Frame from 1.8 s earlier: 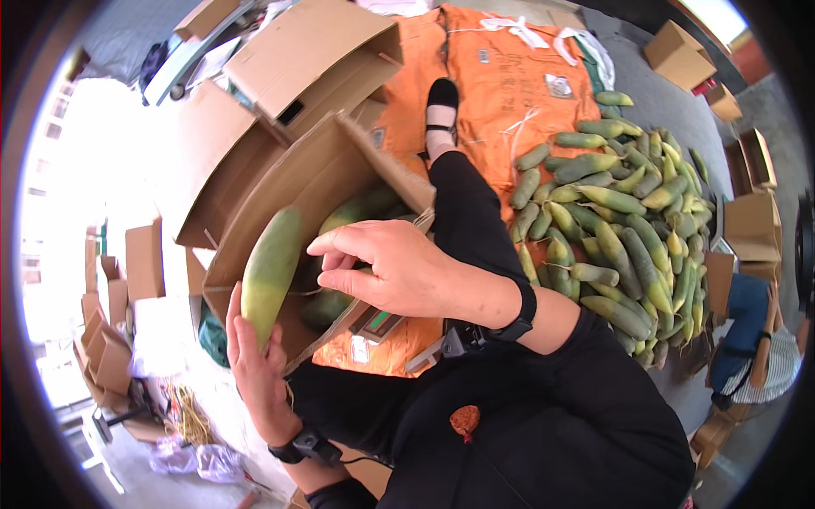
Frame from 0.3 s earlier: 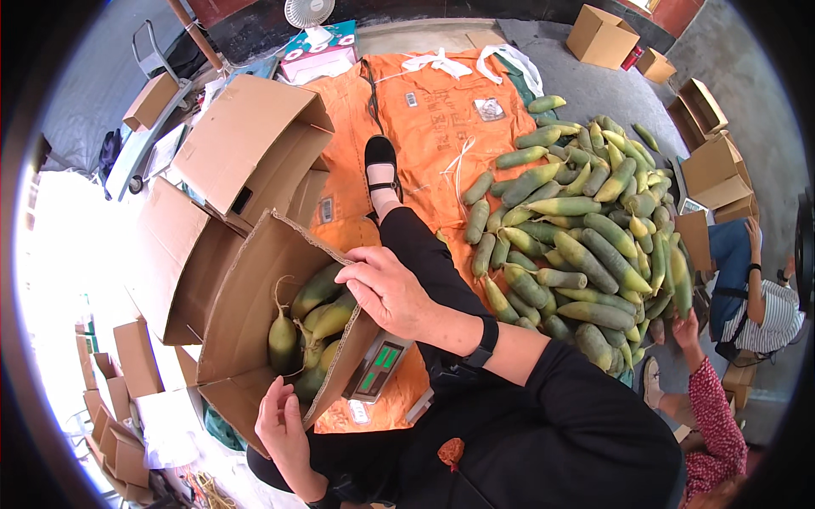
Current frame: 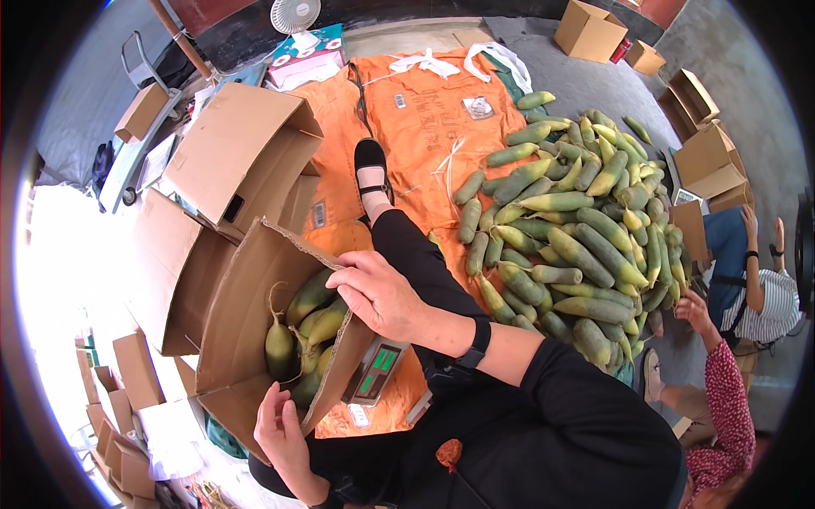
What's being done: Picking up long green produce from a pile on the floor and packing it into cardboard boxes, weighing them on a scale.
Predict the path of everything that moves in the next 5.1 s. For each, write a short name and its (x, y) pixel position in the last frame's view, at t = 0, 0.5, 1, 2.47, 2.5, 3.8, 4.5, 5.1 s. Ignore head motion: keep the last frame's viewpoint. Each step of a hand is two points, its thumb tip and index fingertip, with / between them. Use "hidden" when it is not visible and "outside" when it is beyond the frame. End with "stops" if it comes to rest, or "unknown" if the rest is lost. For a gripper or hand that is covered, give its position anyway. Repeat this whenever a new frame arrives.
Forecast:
open cardboard box: (283, 341) (285, 342) (284, 337) (282, 337) (282, 337) (266, 344) (213, 460) outside
green radish with curled root: (280, 347) (280, 347) (280, 347) (280, 347) (280, 347) (258, 361) (204, 474) outside
left hand: (284, 404)/(274, 385) (280, 400)/(271, 383) (283, 398)/(274, 382) (246, 430)/(238, 418) (241, 433)/(233, 421) (243, 410)/(247, 422) outside outside
right hand: (342, 292)/(336, 282) (338, 294)/(333, 283) (346, 292)/(340, 278) (398, 248)/(389, 242) (398, 248)/(389, 242) (317, 226)/(338, 213) (181, 376)/(191, 356) outside

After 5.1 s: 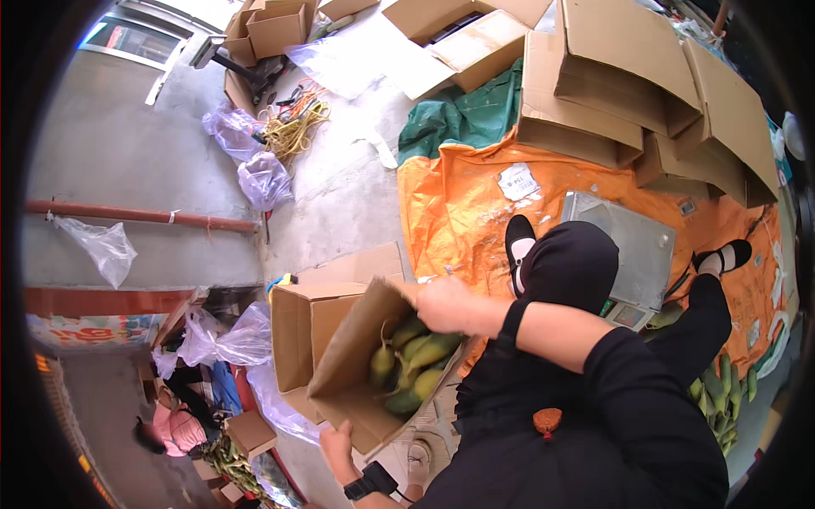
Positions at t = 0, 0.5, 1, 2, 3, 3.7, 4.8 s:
open cardboard box: (386, 366) (426, 379) (426, 379) hidden hidden hidden hidden
open cardboard box: (312, 337) (312, 337) (312, 337) (754, 197) (716, 281) (706, 273) (690, 250)
green radish with curled root: (382, 364) (409, 384) hidden hidden hidden hidden hidden
thick green radish: hidden hidden hidden hidden (639, 403) (639, 403) (752, 350)
left hand: (347, 421)/(343, 421) (321, 382)/(318, 390) (327, 339)/(315, 337) (662, 206)/(659, 176) (676, 293)/(675, 280) (674, 299)/(675, 286) (694, 288)/(724, 257)
right hand: (429, 315)/(430, 310) (427, 308)/(442, 306) (732, 268)/(721, 277) (676, 367)/(668, 371) (619, 398)/(614, 399) (621, 410)/(630, 421) (753, 391)/(752, 371)

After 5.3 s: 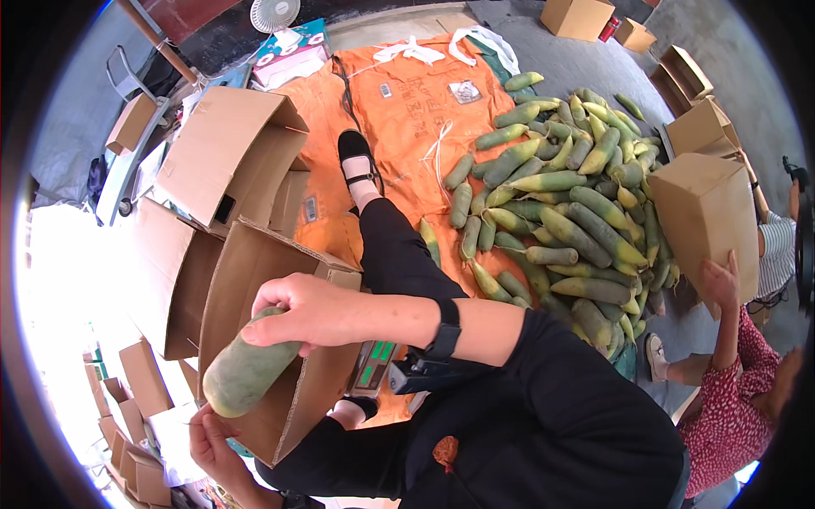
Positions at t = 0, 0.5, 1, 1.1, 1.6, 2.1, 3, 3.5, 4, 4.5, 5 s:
thick green radish: (251, 363) (259, 352) (305, 340) (310, 351) stops
slender dark green radish: hidden hidden hidden hidden hidden (495, 175) (225, 366) (267, 328) (293, 320) (306, 321) (306, 321)
long green radish with thin root: (490, 285) (490, 285) (490, 285) (490, 285) (490, 285) (490, 285) (490, 285) (490, 285) (490, 285) (499, 292) (507, 298)
left hand: (207, 414)/(215, 404) (213, 352)/(230, 360) (277, 367)/(285, 370) (274, 371)/(281, 369) (271, 406)/(269, 390) (263, 409)/(259, 390) (232, 429)/(223, 405) (252, 350)/(254, 346) (291, 333)/(288, 325) (251, 345)/(246, 318) (272, 404)/(261, 375)
right hand: (249, 334)/(264, 329) (326, 260)/(316, 249) (501, 252)/(501, 250) (510, 272)/(513, 267) (517, 322)/(529, 302) (477, 195)/(488, 160) (262, 304)/(256, 268) (495, 253)/(496, 254) (494, 288)/(493, 289) (482, 295)/(475, 290) (498, 281)/(494, 281)

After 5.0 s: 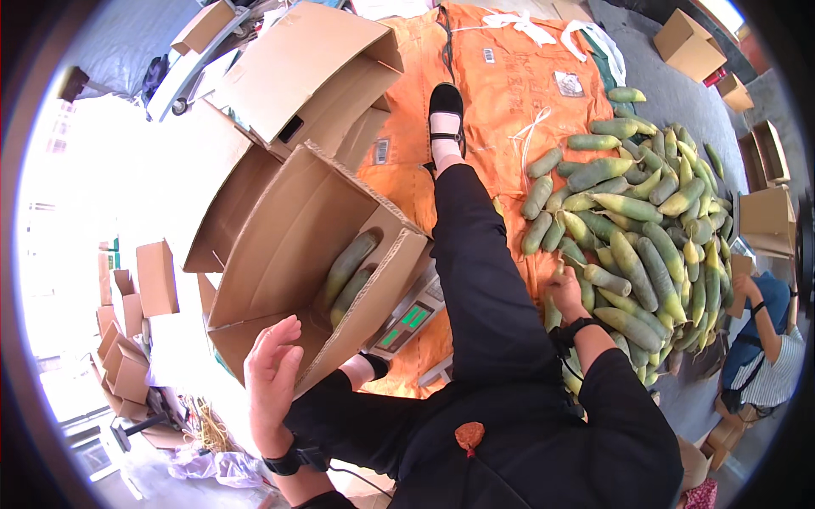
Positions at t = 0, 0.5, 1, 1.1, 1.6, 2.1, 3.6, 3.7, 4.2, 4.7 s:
long green radish with thin root: (554, 305) (599, 196) (276, 270) (283, 291) (356, 279) (366, 268) (358, 306) stops
curved green radish: hidden hidden hidden hidden hidden hidden (514, 167) (429, 190) (319, 315) (304, 337)
left hand: (295, 352)/(292, 319) (298, 350)/(294, 328) (257, 339)/(226, 305) (283, 326)/(268, 294) (337, 267)/(342, 297) (327, 316)/(328, 314) (289, 348)/(268, 321) (284, 355)/(246, 323) (285, 349)/(275, 323) (266, 350)/(272, 340)
right hand: (550, 284)/(546, 283) (620, 201)/(618, 196) (311, 279)/(296, 302) (318, 304)/(302, 311) (443, 211)/(429, 216) (551, 261)/(545, 258) (540, 203)/(549, 153) (460, 220)/(454, 169) (348, 301)/(328, 279) (542, 228)/(540, 221)

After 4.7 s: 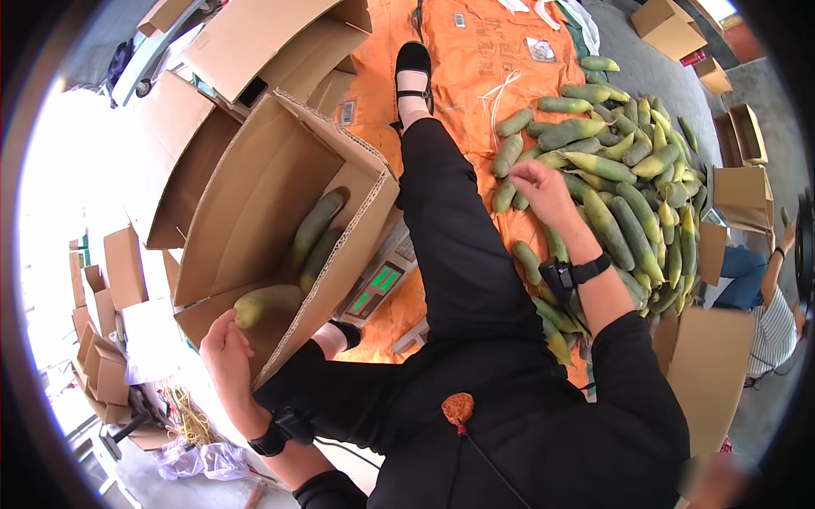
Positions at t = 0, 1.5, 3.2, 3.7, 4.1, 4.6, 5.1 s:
curved green radish: (270, 305) (270, 284) stops
large green radish: hidden hidden (241, 244) (316, 238) (328, 255) stops
yellow-green tapered radish: hidden hidden (627, 244) (627, 244) (621, 228) (566, 134) (260, 277)
left hand: (231, 323)/(237, 312) (241, 328)/(238, 316) (227, 341)/(221, 312) (278, 288)/(279, 270) (269, 311)/(261, 291) (257, 320)/(237, 279) (272, 352)/(198, 298)
right hand: (513, 181)/(511, 174) (582, 225)/(586, 200) (280, 313)/(270, 289) (592, 194)/(616, 179) (599, 239)/(618, 243) (555, 168)/(580, 122) (249, 290)/(209, 295)

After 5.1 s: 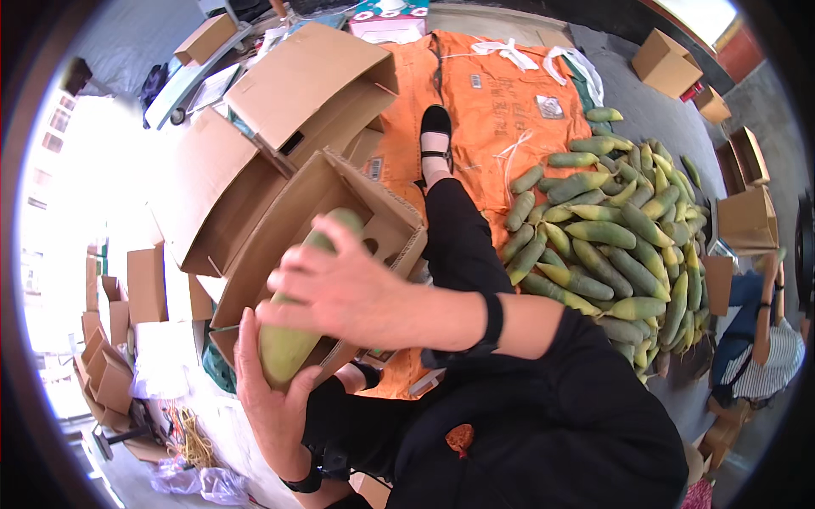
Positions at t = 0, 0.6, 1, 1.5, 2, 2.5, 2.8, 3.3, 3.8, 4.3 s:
yellow-green tapered radish: (303, 305) (309, 294) (331, 293) stops
green radish with yellow tip: hidden (537, 243) (537, 243) (537, 243) (532, 246) (560, 187) (484, 160) (327, 291) (364, 277) (364, 277)
left hand: (309, 369)/(249, 314) (298, 327)/(275, 293) (286, 343)/(273, 318) (302, 336)/(291, 322) (301, 335)/(290, 323) (310, 338)/(295, 318) (306, 341)/(273, 310) (325, 335)/(292, 296) (312, 316)/(303, 286) (301, 348)/(290, 326)
right hand: (300, 311)/(265, 310) (496, 227)/(496, 211) (538, 270)/(542, 264) (519, 254)/(543, 249) (510, 269)/(531, 256) (566, 203)/(591, 170) (531, 181)/(559, 107) (383, 247)/(372, 199) (542, 248)/(543, 241) (582, 285)/(585, 266)

